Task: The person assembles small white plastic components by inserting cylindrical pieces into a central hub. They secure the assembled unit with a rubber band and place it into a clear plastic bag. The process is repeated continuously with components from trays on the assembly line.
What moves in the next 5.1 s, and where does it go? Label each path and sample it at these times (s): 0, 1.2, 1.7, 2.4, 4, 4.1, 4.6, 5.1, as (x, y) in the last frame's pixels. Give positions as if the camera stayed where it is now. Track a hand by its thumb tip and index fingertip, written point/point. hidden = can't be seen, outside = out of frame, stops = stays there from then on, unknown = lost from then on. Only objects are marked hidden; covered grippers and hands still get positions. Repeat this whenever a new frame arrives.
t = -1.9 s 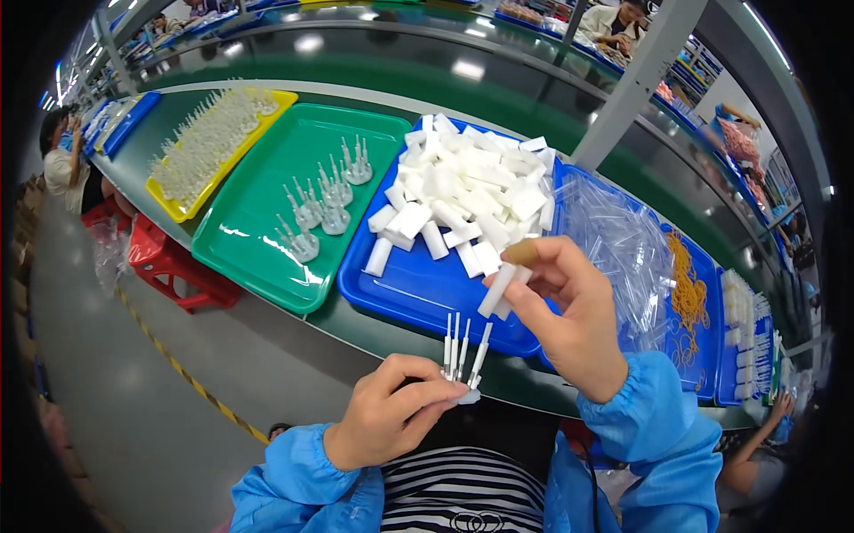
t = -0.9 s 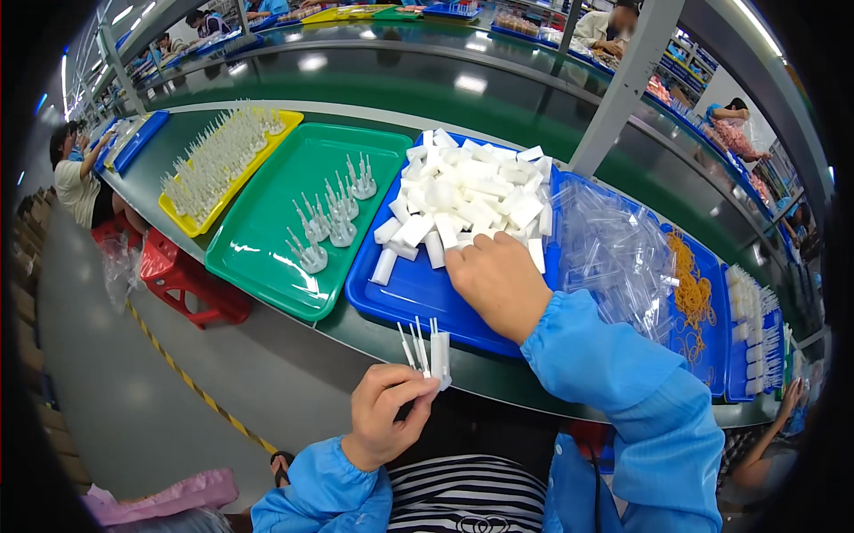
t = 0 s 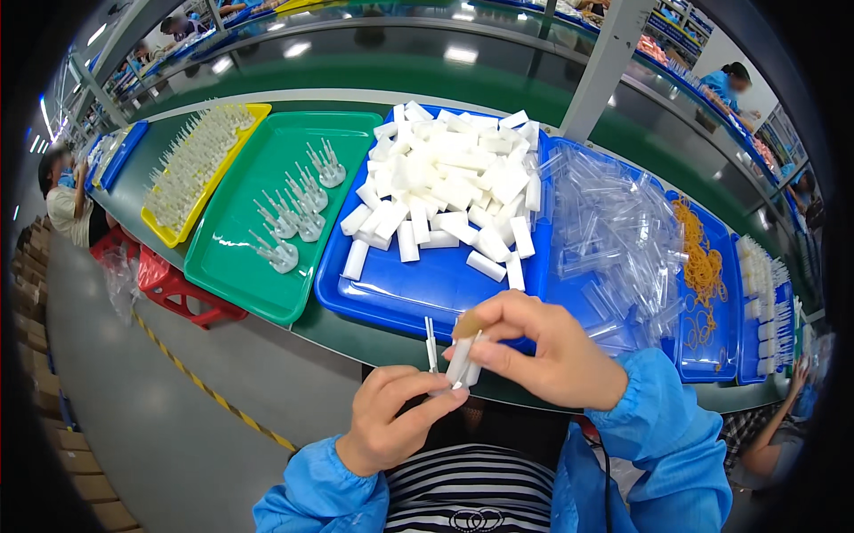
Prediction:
white pronged plastic hub: (450, 380) (446, 350) (473, 378) (437, 334) (488, 380) (488, 379) (480, 380) (436, 363)
white plastic insert: (459, 360) (455, 325) (499, 361) hidden hidden hidden hidden hidden
white plastic insert: hidden hidden hidden hidden (529, 302) (522, 310) (505, 338) (437, 336)
left hand: (436, 397)/(457, 397) (443, 368)/(455, 358) (455, 403)/(488, 389) (437, 355)/(440, 335) (467, 405)/(507, 393) (467, 406)/(505, 395) (463, 410)/(494, 391) (441, 381)/(430, 367)
right hand: (478, 351)/(466, 325) (455, 345)/(449, 304) (515, 299)/(508, 279) (517, 276)/(521, 261) (535, 298)/(521, 277) (536, 294)/(523, 275) (521, 333)/(509, 312) (458, 311)/(445, 289)

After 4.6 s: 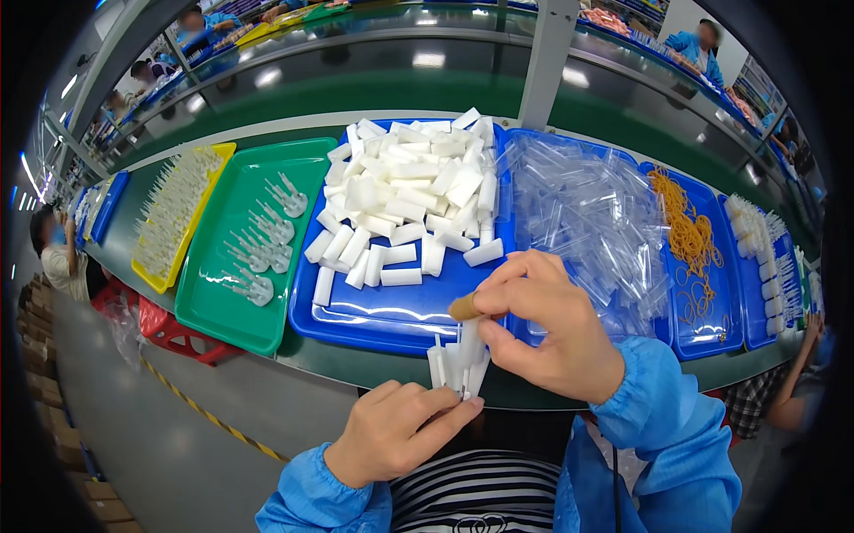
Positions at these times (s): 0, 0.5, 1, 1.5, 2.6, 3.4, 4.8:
white pronged plastic hub: (458, 389) (409, 377) (395, 344) (436, 378) (493, 402) (491, 386) (502, 418)
white plastic insert: (468, 346) (406, 351) hidden hidden hidden hidden hidden
white plastic insert: hidden hidden (406, 251) (448, 326) hidden hidden hidden
clear plastic sleeve: hidden hidden hidden hidden hidden (550, 363) (526, 419)
left hand: (446, 420)/(472, 399) (419, 393)/(400, 382) (396, 373)/(405, 356) (429, 409)/(456, 389) (481, 426)/(487, 387) (500, 398)/(496, 370) (501, 439)/(507, 397)
right hand: (486, 339)/(468, 320) (418, 325)/(402, 305) (412, 265)/(406, 240) (448, 327)/(450, 294) (585, 354)/(581, 329) (543, 381)/(561, 336) (529, 437)/(537, 399)

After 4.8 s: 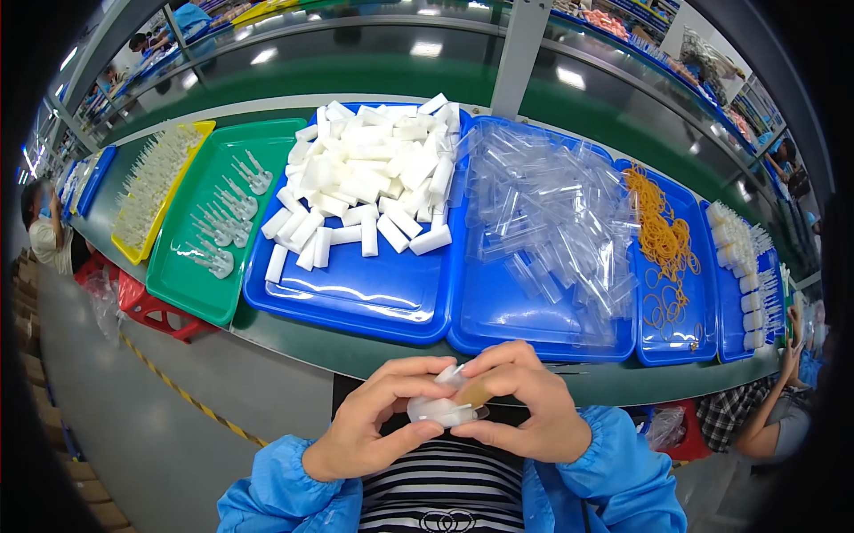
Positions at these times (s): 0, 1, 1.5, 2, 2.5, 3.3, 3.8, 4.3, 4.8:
white pronged plastic hub: (435, 406) (428, 372) (436, 374) (429, 369) (438, 384) (442, 385) (433, 373) (431, 377) (440, 386)
clear plastic sleeve: hidden (487, 335) (486, 355) (469, 364) (464, 384) (470, 396) hidden hidden hidden
clear plastic sleeve: hidden hidden hidden hidden hidden hidden (495, 345) (475, 369) (469, 382)
left hand: (435, 428)/(441, 386) (431, 387)/(432, 354) (437, 390)/(440, 361) (435, 383)/(439, 354) (433, 406)/(415, 382) (438, 410)/(438, 373) (435, 393)/(428, 363) (432, 386)/(431, 363) (433, 410)/(416, 387)
right hand: (464, 429)/(471, 390) (481, 345)/(500, 288) (473, 368)/(499, 325) (464, 374)/(481, 342) (462, 395)/(477, 350) (532, 321)/(530, 276) (480, 364)/(503, 312) (464, 378)/(481, 340) (473, 382)/(484, 346)

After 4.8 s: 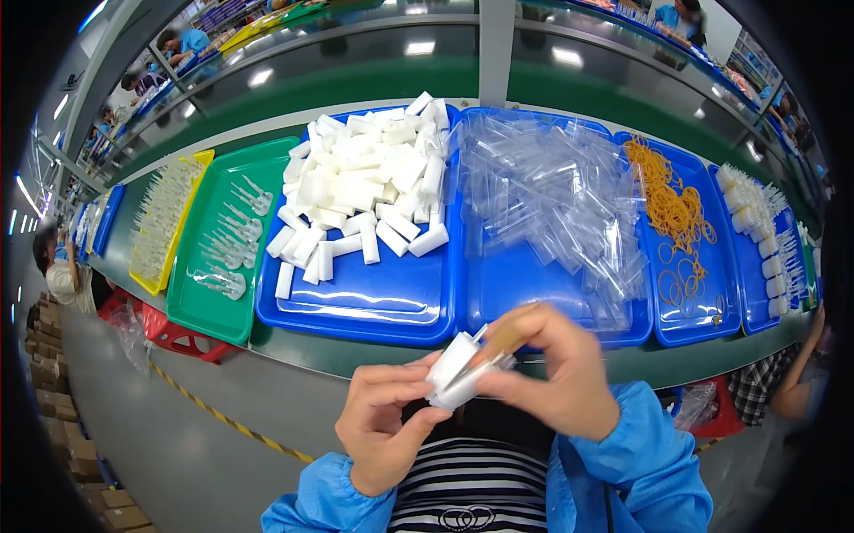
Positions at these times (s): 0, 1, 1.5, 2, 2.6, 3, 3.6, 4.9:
white pronged plastic hub: (450, 385) (453, 371) (461, 359) (445, 364) (448, 371) (454, 367) (453, 366) (408, 360)
clear plastic sleeve: hidden hidden (527, 295) (511, 332) (502, 352) (492, 352) (463, 352) hidden
left hand: (447, 409)/(426, 388) (444, 389)/(440, 355) (462, 382)/(458, 348) (446, 381)/(441, 354) (451, 378)/(447, 356) (455, 380)/(451, 350) (472, 395)/(444, 332) (419, 381)/(403, 344)
right hand: (480, 380)/(490, 342) (532, 287)/(532, 252) (531, 303)/(525, 252) (486, 335)/(514, 306) (471, 362)/(505, 331) (468, 362)/(498, 333) (459, 390)/(469, 295) (527, 310)/(517, 286)

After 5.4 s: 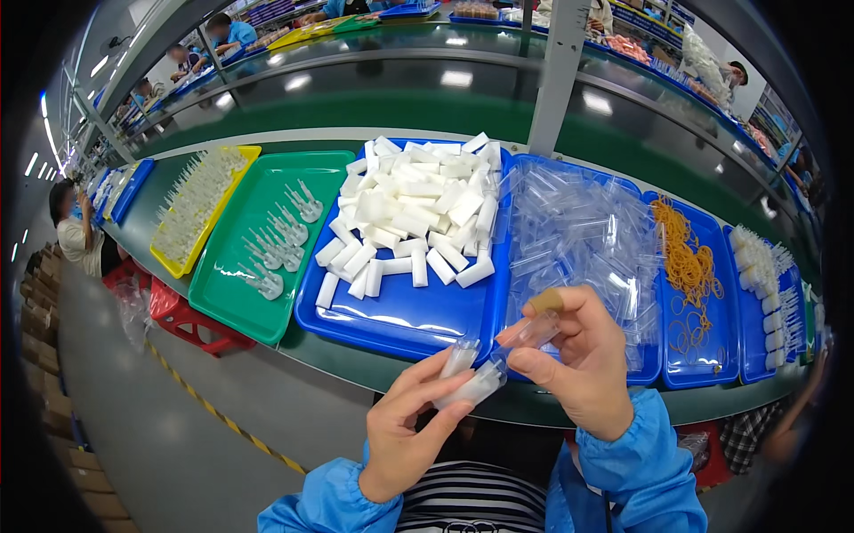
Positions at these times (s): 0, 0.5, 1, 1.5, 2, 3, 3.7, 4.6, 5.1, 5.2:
white pronged plastic hub: (462, 384) (463, 390) (475, 392) (472, 384) (471, 384) (495, 404) (490, 422) (484, 416) (513, 363) (508, 362)
clear plastic sleeve: (528, 337) (509, 352) (517, 373) (507, 361) (523, 369) hidden hidden hidden hidden hidden
left hand: (469, 404)/(468, 372) (471, 404)/(470, 370) (480, 399)/(479, 377) (484, 399)/(480, 369) (485, 392)/(483, 365) (483, 399)/(478, 344) (524, 448)/(522, 415) (529, 431)/(510, 421) (554, 369)/(544, 345) (551, 370)/(542, 350)
right hand: (509, 356)/(527, 311) (486, 376)/(517, 334) (489, 377)/(526, 348) (490, 376)/(527, 356) (498, 397)/(511, 328) (492, 429)/(505, 351) (582, 413)/(589, 364) (688, 304)/(691, 297) (588, 383)/(593, 357) (592, 388)/(597, 353)

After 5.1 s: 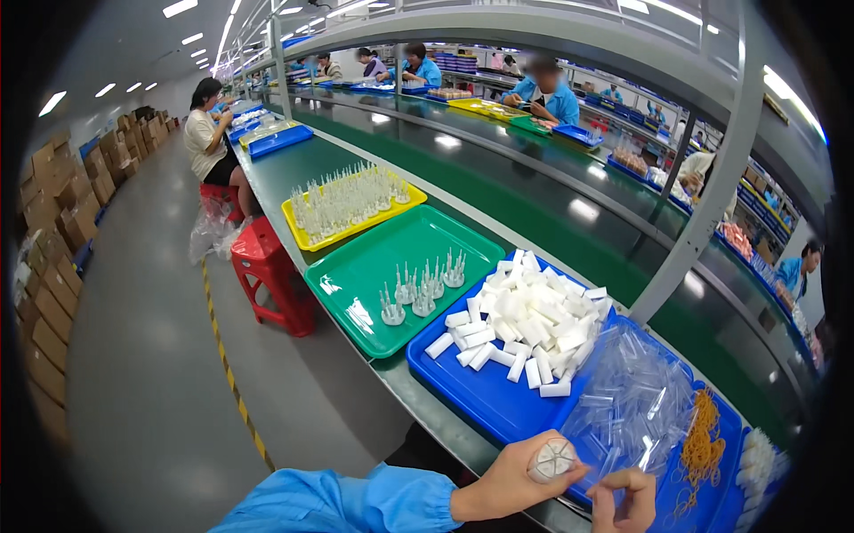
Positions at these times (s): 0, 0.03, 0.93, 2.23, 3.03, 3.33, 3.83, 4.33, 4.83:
white pronged plastic hub: (551, 461) (549, 458) (529, 440) (556, 496) (556, 499) (541, 505) (544, 504) (531, 519) (546, 507)
orange rubber band: (596, 489) (592, 496) (581, 442) (561, 485) (560, 489) (544, 496) (547, 495) (533, 514) (548, 500)
left hand: (579, 476)/(579, 457) (577, 476)/(577, 459) (568, 458)/(566, 409) (552, 525)/(581, 454) (544, 530)/(563, 460) outside/(562, 465) (534, 530)/(561, 465) outside/(562, 487) outside/(564, 470)
right hand: (599, 494)/(613, 475) (602, 496)/(619, 470) (712, 456)/(693, 417) (538, 519)/(602, 462) (539, 524)/(585, 467) (530, 531)/(577, 474) outside/(573, 475) (536, 521)/(550, 469) (555, 514)/(564, 464)

